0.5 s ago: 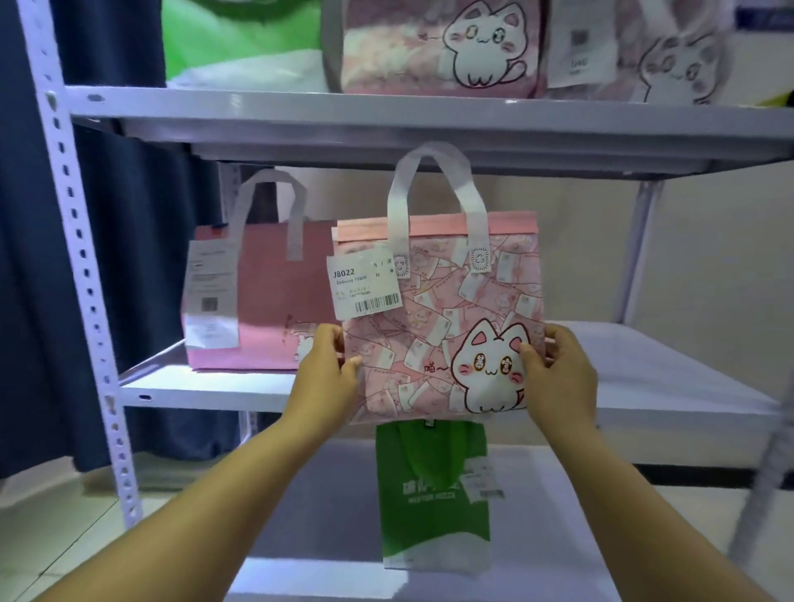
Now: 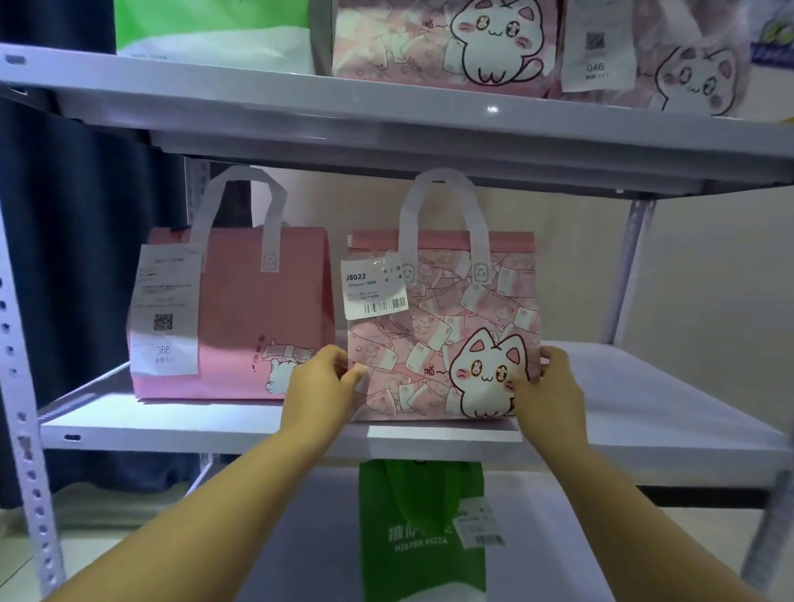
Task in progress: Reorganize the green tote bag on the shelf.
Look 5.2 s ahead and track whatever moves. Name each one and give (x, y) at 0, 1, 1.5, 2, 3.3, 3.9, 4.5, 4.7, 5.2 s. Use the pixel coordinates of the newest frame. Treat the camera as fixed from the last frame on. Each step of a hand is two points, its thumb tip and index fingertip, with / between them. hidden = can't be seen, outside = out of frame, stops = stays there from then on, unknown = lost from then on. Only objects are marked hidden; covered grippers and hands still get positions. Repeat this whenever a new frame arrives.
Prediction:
pink patterned tote bag with white cat: (443, 326) (423, 318) stops
green Mister Pizza tote bag: (422, 536) (422, 536) (422, 536) (420, 525) outside outside outside outside (657, 317)
left hand: (363, 362)/(354, 367) (403, 435)/(395, 425) (377, 567)/(365, 562) (373, 579)/(368, 567) outside outside (713, 397)/(719, 411) (660, 351)/(659, 365) (578, 356)/(576, 362)
right hand: (517, 367)/(530, 348) (517, 425)/(523, 421) (509, 572)/(513, 560) (480, 591)/(477, 575) outside outside outside outside (736, 379)/(729, 369)

